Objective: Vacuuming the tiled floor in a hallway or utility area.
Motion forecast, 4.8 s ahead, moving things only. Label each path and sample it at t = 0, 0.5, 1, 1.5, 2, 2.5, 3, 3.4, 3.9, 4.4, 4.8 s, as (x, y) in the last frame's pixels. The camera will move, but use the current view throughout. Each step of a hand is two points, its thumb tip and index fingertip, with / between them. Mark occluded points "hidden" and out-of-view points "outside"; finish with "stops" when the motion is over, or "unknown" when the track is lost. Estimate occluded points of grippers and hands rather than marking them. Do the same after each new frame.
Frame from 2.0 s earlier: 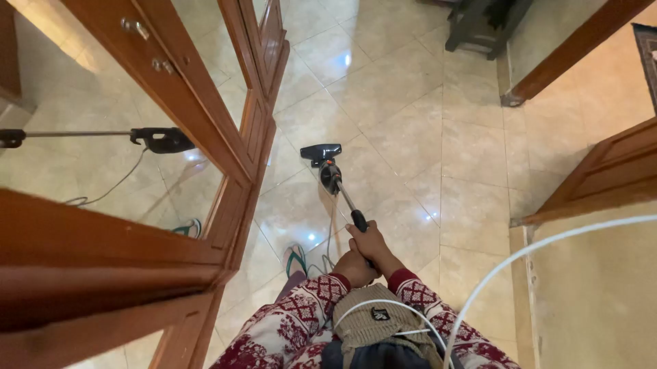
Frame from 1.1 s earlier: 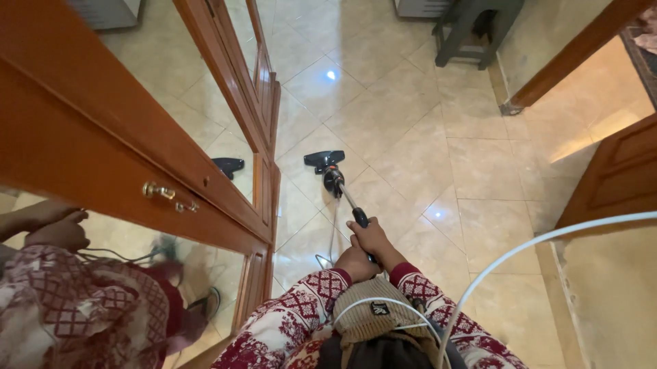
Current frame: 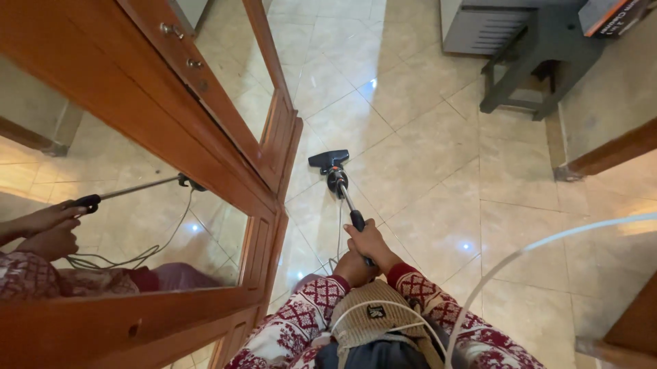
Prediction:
black corded stick vacuum cleaner: (339, 184) (336, 174) (333, 136) (334, 142) (338, 186) (341, 200) (335, 171) (329, 144) (334, 140) (343, 185) (346, 204)
left hand: (381, 267)/(373, 266) (379, 253)/(373, 254) (374, 219)/(366, 221) (374, 232)/(364, 234) (390, 271)/(381, 273) (398, 282)/(390, 287) (390, 251)/(384, 253) (383, 224)/(375, 229) (384, 221)/(375, 227) (392, 275)/(387, 276) (390, 295)/(382, 285)
right hand: (346, 226)/(365, 229) (346, 211)/(364, 214) (340, 184)/(358, 185) (340, 196)/(357, 195) (352, 230)/(369, 231) (361, 237)/(376, 236) (354, 212)/(372, 210) (346, 188)/(364, 187) (347, 185)/(364, 184) (358, 234)/(377, 230) (355, 242)/(376, 242)

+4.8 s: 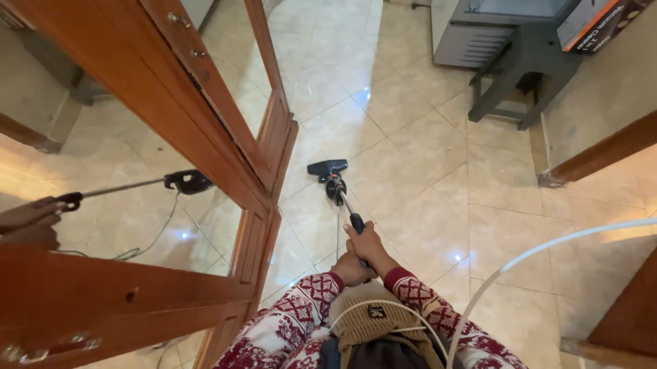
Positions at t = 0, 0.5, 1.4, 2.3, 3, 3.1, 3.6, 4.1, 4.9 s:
black corded stick vacuum cleaner: (338, 191) (345, 206) (336, 181) (331, 95) (326, 68) (325, 68) (330, 72) (335, 91) (326, 82)
left hand: (376, 275)/(369, 268) (366, 298)/(353, 278) (351, 264)/(347, 259) (365, 151)/(364, 149) (358, 119)/(345, 111) (358, 128)/(353, 124) (367, 136)/(362, 140) (381, 160)/(376, 167) (376, 144)/(369, 145)
right hand: (345, 226)/(365, 229) (342, 244)/(362, 246) (331, 215)/(348, 221) (342, 116)/(359, 124) (336, 90)/(354, 100) (335, 94)/(352, 104) (343, 108)/(360, 113) (352, 129)/(369, 134) (345, 117)/(362, 120)

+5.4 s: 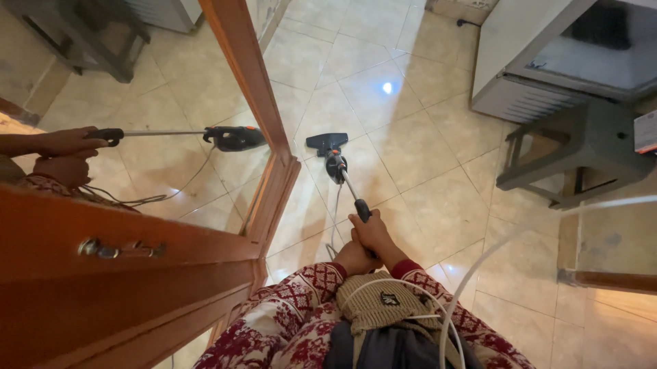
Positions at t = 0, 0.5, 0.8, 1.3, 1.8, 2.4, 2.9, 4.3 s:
black corded stick vacuum cleaner: (338, 170) (333, 146) (322, 128) (322, 121) (336, 141) (342, 151) (335, 128) (330, 81)
left hand: (381, 263)/(375, 259) (375, 230)/(371, 226) (372, 210)/(363, 207) (372, 206)/(366, 207) (393, 225)/(380, 211) (381, 234)/(375, 220) (372, 207)/(367, 203) (360, 169)/(357, 171)
right hand: (351, 215)/(368, 216) (345, 190)/(363, 190) (338, 175)/(356, 173) (337, 171)/(354, 171) (357, 192)/(374, 190) (353, 190)/(370, 189) (342, 167)/(360, 164) (335, 131)/(352, 132)

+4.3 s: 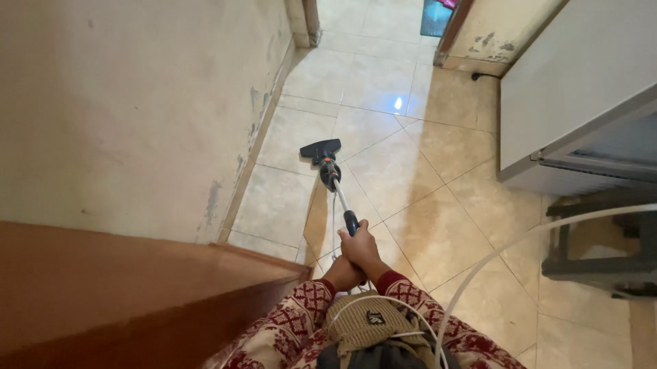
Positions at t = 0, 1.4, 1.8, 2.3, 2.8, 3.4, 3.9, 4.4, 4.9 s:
black corded stick vacuum cleaner: (333, 178) (360, 229) (357, 222) (353, 212) (357, 192) (353, 160) (354, 130) (357, 98) (358, 71)
left hand: (370, 270)/(367, 272) (385, 340)/(365, 299) (359, 328)/(352, 306) (360, 300)/(336, 259) (365, 266)/(337, 232) (365, 218)/(336, 189) (360, 201)/(336, 165) (360, 166)/(337, 132) (362, 139)/(337, 110)
right hand: (340, 231)/(359, 227) (370, 275)/(374, 281) (339, 269)/(345, 294) (339, 249)/(342, 262) (343, 225)/(354, 230) (341, 186)/(357, 194) (341, 166)/(356, 175) (343, 133)/(358, 145) (343, 107)/(359, 119)

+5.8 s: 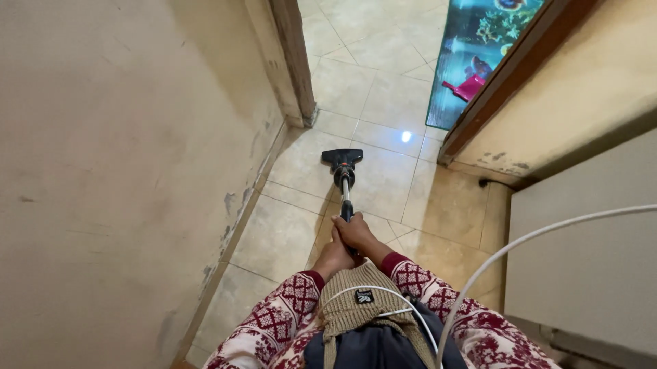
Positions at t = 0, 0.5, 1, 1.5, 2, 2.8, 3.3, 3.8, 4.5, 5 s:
black corded stick vacuum cleaner: (345, 180) (351, 132) (351, 77) (354, 62) (356, 91) (353, 186) (348, 213) (344, 238) (336, 305) (340, 344)
left hand: (364, 256)/(332, 218) (377, 202)/(345, 173) (373, 136)/(347, 118) (377, 118)/(357, 107) (381, 162)/(371, 161) (385, 277)/(375, 269) (389, 316)/(379, 308) (388, 350)/(377, 350) outside outside
right hand: (333, 215)/(352, 219) (347, 172)/(364, 177) (349, 119)/(363, 127) (353, 104)/(368, 110) (356, 137)/(370, 144) (355, 237)/(374, 242) (357, 268)/(378, 272) (353, 299)/(373, 301) (340, 365)/(363, 363) outside

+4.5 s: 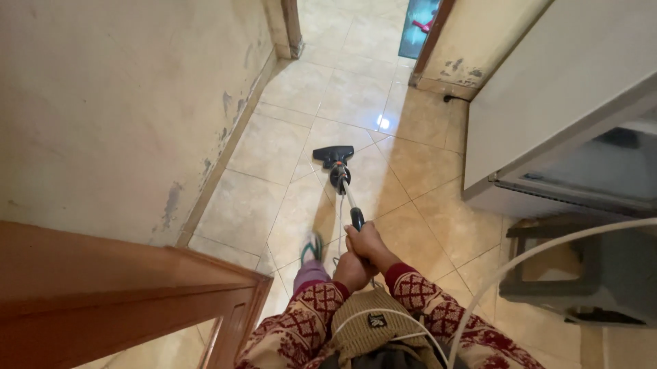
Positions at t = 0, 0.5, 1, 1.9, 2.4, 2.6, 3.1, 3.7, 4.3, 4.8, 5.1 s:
black corded stick vacuum cleaner: (341, 180) (346, 208) (350, 243) (353, 252) (358, 256) (357, 255) (358, 248) (363, 259) (367, 229) (378, 190) (382, 163)
left hand: (378, 265)/(372, 262) (381, 296)/(371, 286) (382, 344)/(363, 313) (368, 345)/(347, 297) (361, 331)/(339, 290) (358, 328)/(337, 288) (364, 319)/(341, 281) (378, 338)/(350, 299) (396, 306)/(371, 277) (405, 258)/(376, 229) (407, 231)/(380, 201)
right hand: (346, 226)/(364, 229) (347, 251)/(365, 255) (353, 291)/(371, 294) (347, 286)/(360, 295) (346, 287)/(340, 301) (344, 283)/(343, 292) (347, 271)/(351, 279) (355, 283)/(366, 285) (373, 259)/(384, 265) (382, 220)/(392, 228) (387, 193)/(395, 205)

